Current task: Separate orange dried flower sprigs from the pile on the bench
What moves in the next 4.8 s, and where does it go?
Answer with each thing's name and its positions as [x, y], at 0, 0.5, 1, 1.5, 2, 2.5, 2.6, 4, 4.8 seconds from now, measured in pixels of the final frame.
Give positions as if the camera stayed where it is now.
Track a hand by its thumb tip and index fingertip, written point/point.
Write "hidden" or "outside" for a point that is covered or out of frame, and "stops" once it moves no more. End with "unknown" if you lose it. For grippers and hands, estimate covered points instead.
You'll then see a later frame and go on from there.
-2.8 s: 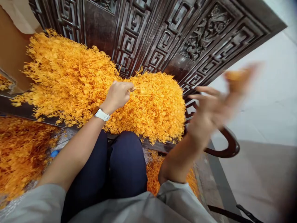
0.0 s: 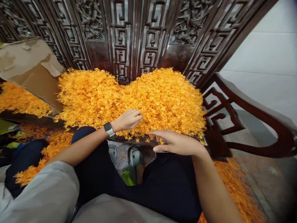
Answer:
branched orange dried flower sprig: hidden hidden [117, 84] [146, 97] [147, 99] [148, 97] [148, 101] [153, 107] [152, 103]
left hand: [140, 121]/[141, 119] [113, 99]/[112, 98] [112, 102]/[110, 88] [140, 101]/[142, 84] [141, 89]/[138, 93] [145, 95]/[143, 97] [143, 92]/[141, 97] [154, 109]/[146, 115] [150, 104]/[145, 112]
right hand: [155, 150]/[148, 136] [119, 105]/[120, 102] [120, 69]/[123, 74] [151, 87]/[153, 92] [154, 95]/[156, 100] [162, 86]/[154, 93] [165, 84]/[154, 92] [164, 86]/[160, 95] [169, 77]/[161, 92]

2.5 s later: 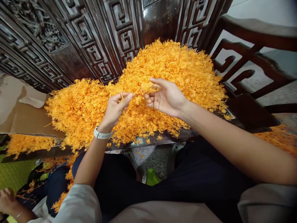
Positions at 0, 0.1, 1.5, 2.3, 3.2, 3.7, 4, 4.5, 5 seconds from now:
branched orange dried flower sprig: [138, 96] [140, 101] [149, 106] [146, 102] [141, 100] [108, 89] [116, 86] [141, 91] [118, 94]
left hand: [133, 96]/[133, 98] [129, 93]/[130, 98] [150, 110]/[145, 119] [143, 105]/[141, 116] [129, 100]/[122, 112] [102, 87]/[107, 98] [113, 89]/[117, 92] [133, 101]/[133, 105] [112, 96]/[115, 99]
right hand: [149, 76]/[144, 88] [152, 72]/[144, 86] [152, 75]/[154, 87] [154, 59]/[152, 82] [177, 33]/[173, 65] [150, 40]/[158, 44] [150, 53]/[141, 76] [157, 56]/[152, 77] [196, 14]/[189, 41]

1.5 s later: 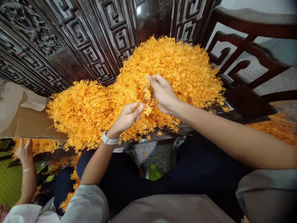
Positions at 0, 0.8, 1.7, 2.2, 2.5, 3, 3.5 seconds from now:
branched orange dried flower sprig: [146, 102] [143, 98] [138, 96] [105, 88] [113, 84] [137, 88] [115, 92]
left hand: [147, 105]/[143, 115] [140, 101]/[139, 112] [126, 97]/[120, 109] [99, 86]/[105, 96] [110, 87]/[115, 91] [130, 98]/[131, 102] [109, 95]/[113, 98]
right hand: [147, 71]/[150, 83] [147, 56]/[148, 79] [168, 29]/[167, 60] [143, 37]/[151, 41] [143, 50]/[136, 73] [150, 52]/[147, 74] [184, 9]/[181, 36]

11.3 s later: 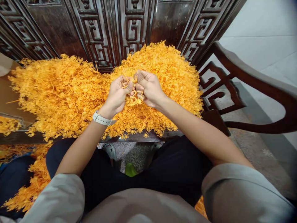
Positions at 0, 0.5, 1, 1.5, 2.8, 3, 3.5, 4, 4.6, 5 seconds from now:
branched orange dried flower sprig: [133, 90] [120, 54] [108, 46] [115, 49] [97, 61] [101, 58] [116, 61] [118, 62] [120, 75] [120, 70]
left hand: [138, 81]/[129, 83] [111, 67]/[104, 72] [123, 72]/[115, 68] [110, 59]/[112, 68] [92, 53]/[95, 63] [99, 50]/[101, 60] [119, 58]/[118, 65] [119, 59]/[121, 70] [115, 59]/[118, 73] [111, 63]/[115, 71]
right hand: [134, 65]/[133, 78] [156, 52]/[161, 72] [141, 60]/[138, 73] [144, 57]/[144, 66] [127, 64]/[131, 50] [122, 61]/[122, 60] [121, 60]/[121, 76] [118, 48]/[120, 66] [123, 42]/[124, 66] [127, 41]/[125, 65]

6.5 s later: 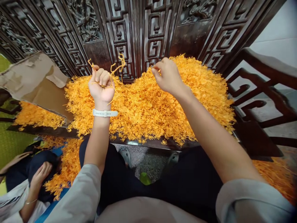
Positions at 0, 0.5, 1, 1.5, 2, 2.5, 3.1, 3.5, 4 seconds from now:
branched orange dried flower sprig: [113, 70] [114, 76] [167, 57] [165, 47] [158, 42] [154, 71] [178, 59] [177, 50] [159, 89]
left hand: [92, 67]/[95, 67] [94, 62]/[108, 62] [143, 73]/[140, 77] [132, 69]/[133, 73] [128, 78]/[128, 79] [148, 73]/[153, 78] [161, 83]/[159, 82] [160, 84]/[155, 86] [153, 88]/[152, 87]
right hand: [146, 69]/[153, 75] [127, 104]/[129, 103] [150, 76]/[154, 74] [158, 75]/[161, 75] [156, 73]/[160, 75] [154, 70]/[155, 76] [164, 69]/[163, 66] [158, 70]/[159, 68] [155, 68]/[159, 75]

